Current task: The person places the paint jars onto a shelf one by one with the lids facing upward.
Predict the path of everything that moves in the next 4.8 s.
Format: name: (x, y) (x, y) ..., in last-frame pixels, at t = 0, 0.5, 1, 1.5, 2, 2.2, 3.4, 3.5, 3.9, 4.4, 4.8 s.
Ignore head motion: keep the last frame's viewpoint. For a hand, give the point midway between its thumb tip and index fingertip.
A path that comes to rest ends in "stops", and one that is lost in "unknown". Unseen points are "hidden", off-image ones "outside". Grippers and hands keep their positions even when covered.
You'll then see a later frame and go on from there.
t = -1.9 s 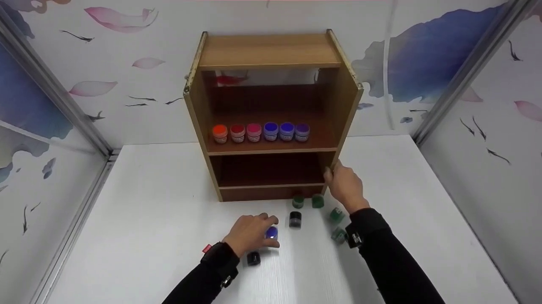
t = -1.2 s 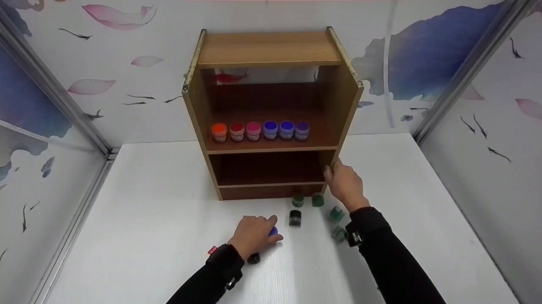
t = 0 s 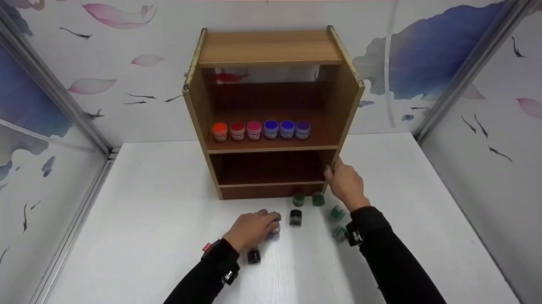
light blue paint jar: (274, 230) (274, 225) (274, 223) (276, 215) (284, 204) (287, 201) (319, 159) (322, 154) (324, 135) stops
left hand: (283, 222) (283, 218) (284, 216) (286, 210) (293, 201) (296, 197) (329, 157) (331, 152) (333, 134) (332, 127) (331, 130)

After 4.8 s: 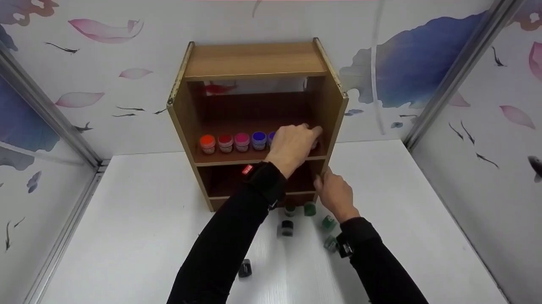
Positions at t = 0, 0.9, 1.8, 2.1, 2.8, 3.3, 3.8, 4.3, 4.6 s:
left hand: (318, 140) (304, 136) (276, 206) (261, 219) (245, 228) (243, 231) stops

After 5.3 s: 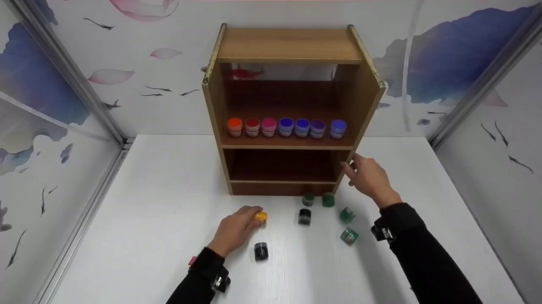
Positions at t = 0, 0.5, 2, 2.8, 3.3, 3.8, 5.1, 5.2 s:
yellow paint jar: (261, 217) (261, 218) (256, 216) (255, 197) (254, 174) hidden hidden hidden
left hand: (266, 216) (266, 214) (265, 212) (263, 193) (255, 174) (250, 176) (254, 170) (260, 170)

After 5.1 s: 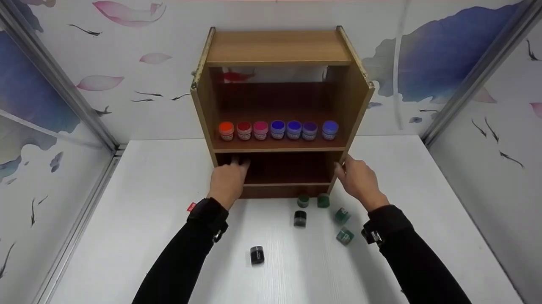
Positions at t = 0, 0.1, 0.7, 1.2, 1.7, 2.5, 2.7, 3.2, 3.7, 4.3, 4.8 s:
black paint jar: (257, 255) (257, 255) (257, 255) (257, 255) (257, 255) (259, 256) (261, 252) (263, 245) (264, 243) (266, 239) (266, 238)
left hand: (247, 173) (253, 173) (265, 215) (266, 241) (267, 245) (267, 247) (270, 246) (271, 242) (274, 236) stops

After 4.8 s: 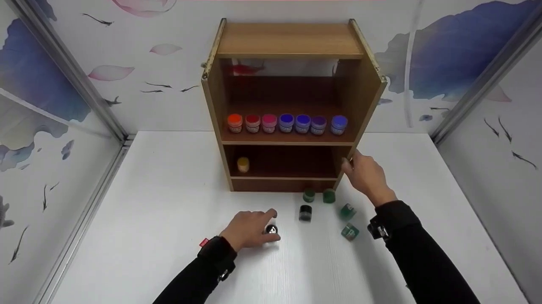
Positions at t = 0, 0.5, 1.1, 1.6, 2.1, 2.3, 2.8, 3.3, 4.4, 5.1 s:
black paint jar: (271, 231) (269, 229) (268, 227) (266, 211) (262, 192) (259, 182) (259, 168) stops
left hand: (281, 229) (274, 232) (274, 229) (273, 210) (268, 190) (265, 180) (263, 168) (264, 167) (265, 162) (286, 200)

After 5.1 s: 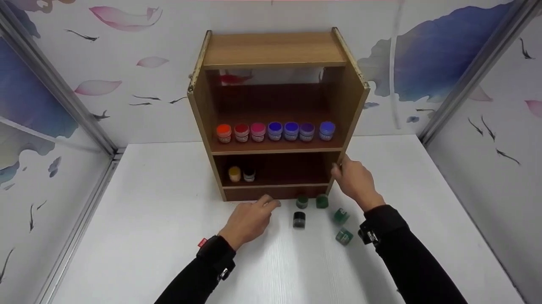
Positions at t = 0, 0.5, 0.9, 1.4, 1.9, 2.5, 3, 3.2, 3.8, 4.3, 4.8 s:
left hand: (279, 208) (296, 221) (304, 222) (305, 222) (303, 220) (301, 219) (310, 217) (314, 219) (305, 215) (300, 213) (301, 211)

